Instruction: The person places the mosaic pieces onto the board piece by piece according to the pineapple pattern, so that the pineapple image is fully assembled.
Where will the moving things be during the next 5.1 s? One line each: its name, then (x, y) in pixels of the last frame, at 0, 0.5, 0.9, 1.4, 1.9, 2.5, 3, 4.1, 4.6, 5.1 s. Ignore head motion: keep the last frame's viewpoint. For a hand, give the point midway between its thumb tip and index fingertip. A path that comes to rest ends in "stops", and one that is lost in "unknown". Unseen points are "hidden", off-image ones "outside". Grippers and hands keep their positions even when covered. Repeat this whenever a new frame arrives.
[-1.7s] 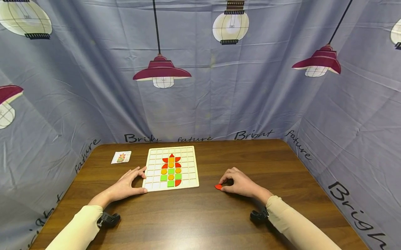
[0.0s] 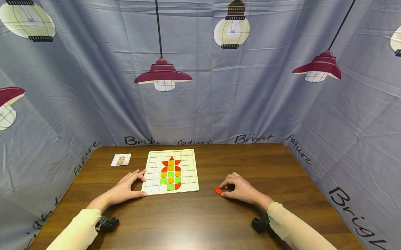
red quarter-circle mosaic piece: (218, 191) (217, 190) (217, 190) (217, 190) (207, 186) (179, 184) (169, 183) (163, 187) stops
right hand: (224, 193) (223, 193) (223, 193) (223, 193) (212, 187) (185, 184) (174, 185) (169, 188) stops

